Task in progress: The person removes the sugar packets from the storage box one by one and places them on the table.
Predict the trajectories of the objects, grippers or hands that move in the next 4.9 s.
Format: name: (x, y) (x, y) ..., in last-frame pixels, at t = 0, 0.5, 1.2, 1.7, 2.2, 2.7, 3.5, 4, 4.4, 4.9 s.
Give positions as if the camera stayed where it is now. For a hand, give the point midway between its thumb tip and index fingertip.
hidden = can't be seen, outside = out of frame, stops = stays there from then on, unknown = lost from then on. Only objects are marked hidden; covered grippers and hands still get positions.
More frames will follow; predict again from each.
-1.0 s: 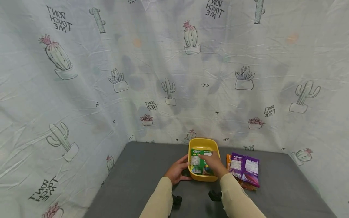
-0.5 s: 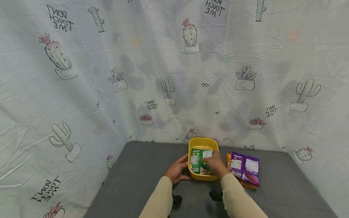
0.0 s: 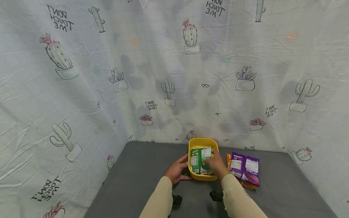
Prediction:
green packet: (201, 160) (201, 160) (202, 158) (203, 157) (207, 155) (212, 154) (221, 153) (229, 153) (235, 155) (241, 161)
right hand: (207, 158) (206, 156) (208, 154) (210, 152) (214, 150) (219, 149) (229, 149) (238, 149) (247, 153) (252, 157)

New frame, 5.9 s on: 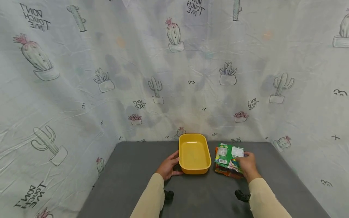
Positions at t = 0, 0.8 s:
right hand: (241, 157) (247, 149)

